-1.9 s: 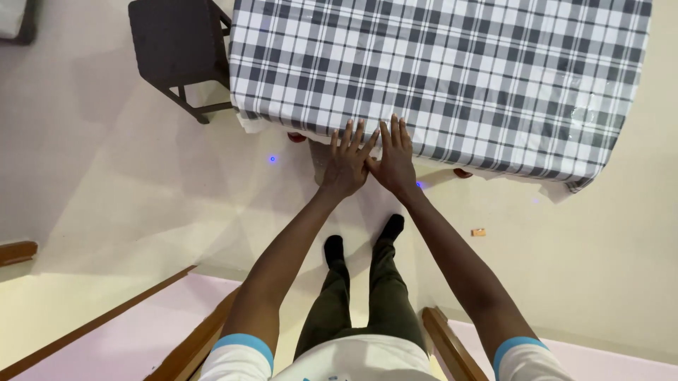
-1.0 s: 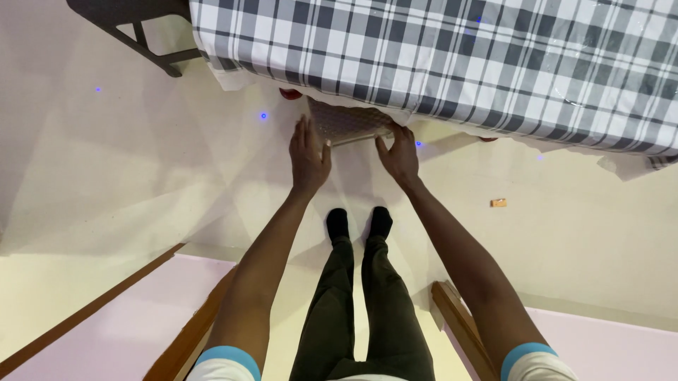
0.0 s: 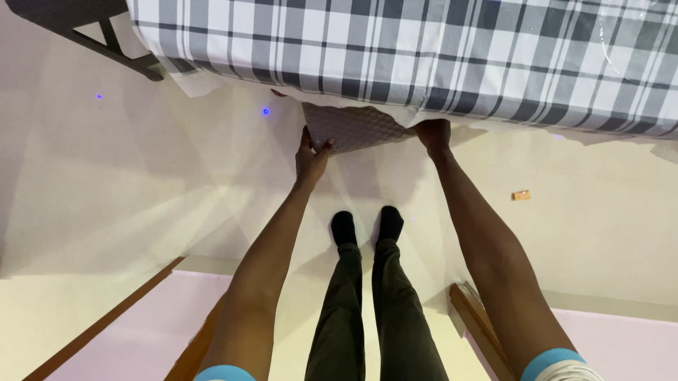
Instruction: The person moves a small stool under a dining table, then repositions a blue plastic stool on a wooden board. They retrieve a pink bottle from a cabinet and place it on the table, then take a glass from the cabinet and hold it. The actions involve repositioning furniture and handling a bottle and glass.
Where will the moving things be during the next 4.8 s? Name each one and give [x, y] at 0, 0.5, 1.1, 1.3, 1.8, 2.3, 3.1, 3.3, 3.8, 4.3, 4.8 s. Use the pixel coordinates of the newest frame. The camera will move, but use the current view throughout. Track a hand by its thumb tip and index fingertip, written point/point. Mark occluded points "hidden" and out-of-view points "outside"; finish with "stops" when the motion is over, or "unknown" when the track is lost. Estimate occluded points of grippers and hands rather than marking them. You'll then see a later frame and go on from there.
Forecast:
grey-beige woven plastic stool: [360, 123] [403, 179] [426, 208] [427, 205] [421, 206] [419, 201] stops
left hand: [332, 141]/[309, 122] [360, 209]/[339, 184] [378, 241]/[355, 216] [378, 241]/[358, 216] [377, 246]/[354, 223] [398, 257]/[401, 230] [443, 301]/[417, 262] [438, 327]/[410, 287] [340, 339]/[307, 296] [175, 321]/[112, 283] [30, 231]/outside
right hand: [412, 119]/[423, 120] [432, 210]/[456, 193] [450, 240]/[471, 223] [450, 238]/[473, 222] [447, 241]/[472, 226] [414, 255]/[427, 231] [426, 297]/[463, 269] [417, 327]/[467, 294] [330, 331]/[368, 292] [168, 315]/[178, 266] [35, 232]/[13, 154]

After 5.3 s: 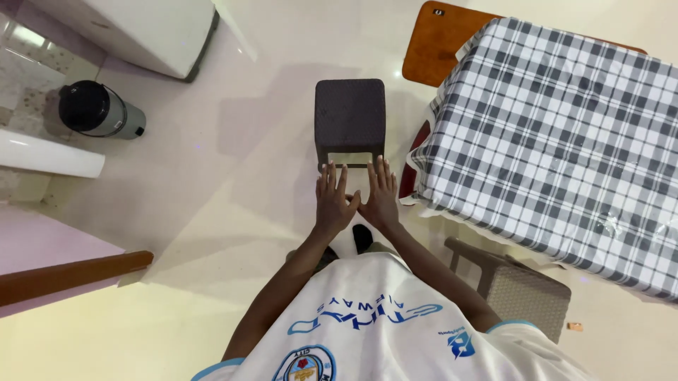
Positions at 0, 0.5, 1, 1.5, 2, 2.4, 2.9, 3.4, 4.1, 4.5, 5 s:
dark brown plastic stool: [351, 113] [351, 113] [351, 113] [351, 113] [351, 113] [351, 113] [351, 109] [377, 115] [379, 110] stops
left hand: [359, 193]/[344, 167] [320, 150]/[320, 125] [308, 114]/[317, 92] [329, 82]/[345, 60] [333, 81]/[354, 71] [338, 90]/[356, 75] [352, 89]/[356, 79] [380, 94]/[391, 80] [384, 95]/[394, 69] [346, 106]/[365, 82] [340, 111]/[349, 84]
right hand: [350, 197]/[371, 163] [316, 154]/[344, 130] [308, 119]/[337, 104] [329, 91]/[358, 76] [328, 83]/[352, 91] [337, 121]/[354, 143] [347, 126]/[351, 151] [368, 127]/[367, 152] [367, 125]/[369, 153] [347, 92]/[361, 117] [338, 102]/[355, 127]

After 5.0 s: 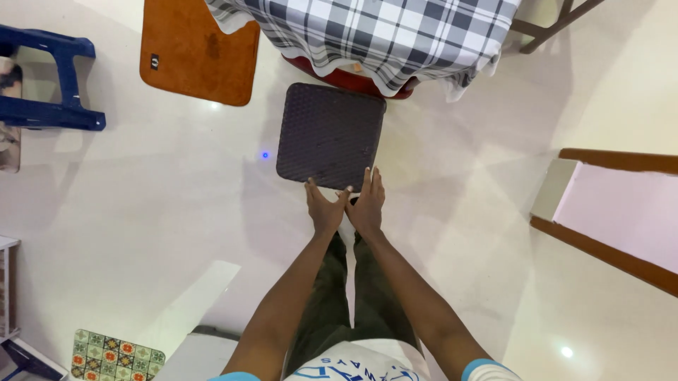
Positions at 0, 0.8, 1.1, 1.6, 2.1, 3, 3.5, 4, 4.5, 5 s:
blue plastic stool: [44, 80] [44, 80] [44, 80] [44, 80] [44, 80] [44, 80] [44, 80] [44, 80] [44, 80] outside
left hand: [350, 190]/[309, 179] [314, 171]/[273, 155] [333, 173]/[301, 157] [334, 247]/[314, 213] [211, 267]/[183, 235] [41, 171]/outside outside outside outside outside
right hand: [339, 193]/[371, 169] [341, 181]/[375, 158] [334, 182]/[362, 156] [326, 249]/[333, 217] [205, 259]/[203, 226] [29, 172]/[7, 129] outside outside outside outside

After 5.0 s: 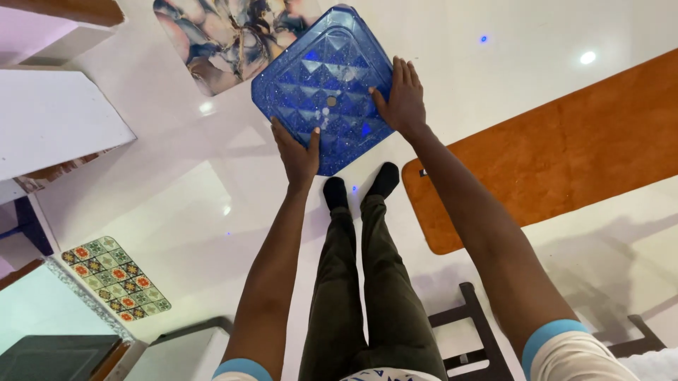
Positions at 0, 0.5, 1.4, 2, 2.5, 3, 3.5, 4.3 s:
blue plastic stool: [328, 93] [327, 91] [384, 172] [493, 245] [598, 278] outside outside outside
left hand: [317, 128]/[270, 118] [313, 123]/[283, 130] [369, 207]/[334, 177] [538, 317]/[483, 230] outside/[655, 260] outside outside outside
right hand: [371, 88]/[400, 57] [366, 82]/[395, 64] [447, 219]/[473, 202] [567, 352]/[569, 329] outside outside outside outside

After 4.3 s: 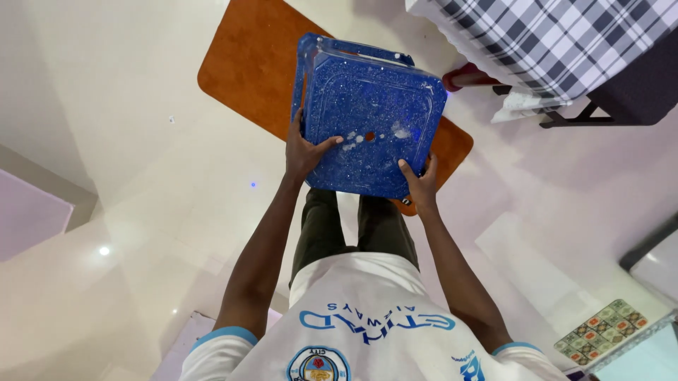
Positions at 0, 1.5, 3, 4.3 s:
blue plastic stool: [370, 129] [345, 81] stops
left hand: [341, 141]/[301, 111] [324, 77]/[304, 51] [338, 187]/[327, 133] [473, 242]/[511, 204]
right hand: [401, 162]/[427, 151] [358, 112]/[380, 117] [319, 187]/[335, 151] [462, 236]/[505, 222]

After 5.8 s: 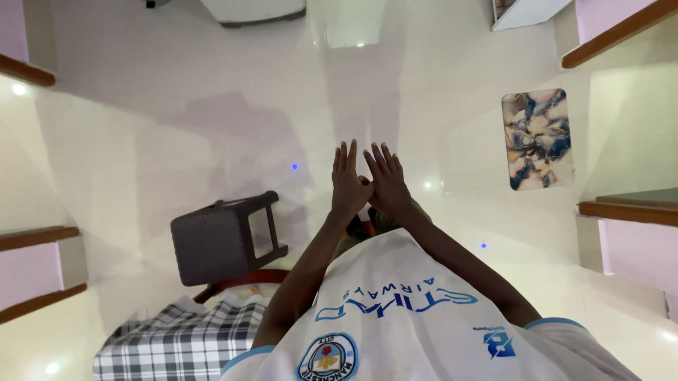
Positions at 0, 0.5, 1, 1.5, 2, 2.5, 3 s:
left hand: [363, 180]/[353, 139] [390, 104]/[393, 59] [432, 30]/outside outside outside outside outside
right hand: [362, 179]/[366, 150] [389, 102]/[399, 68] [424, 22]/outside outside outside outside outside

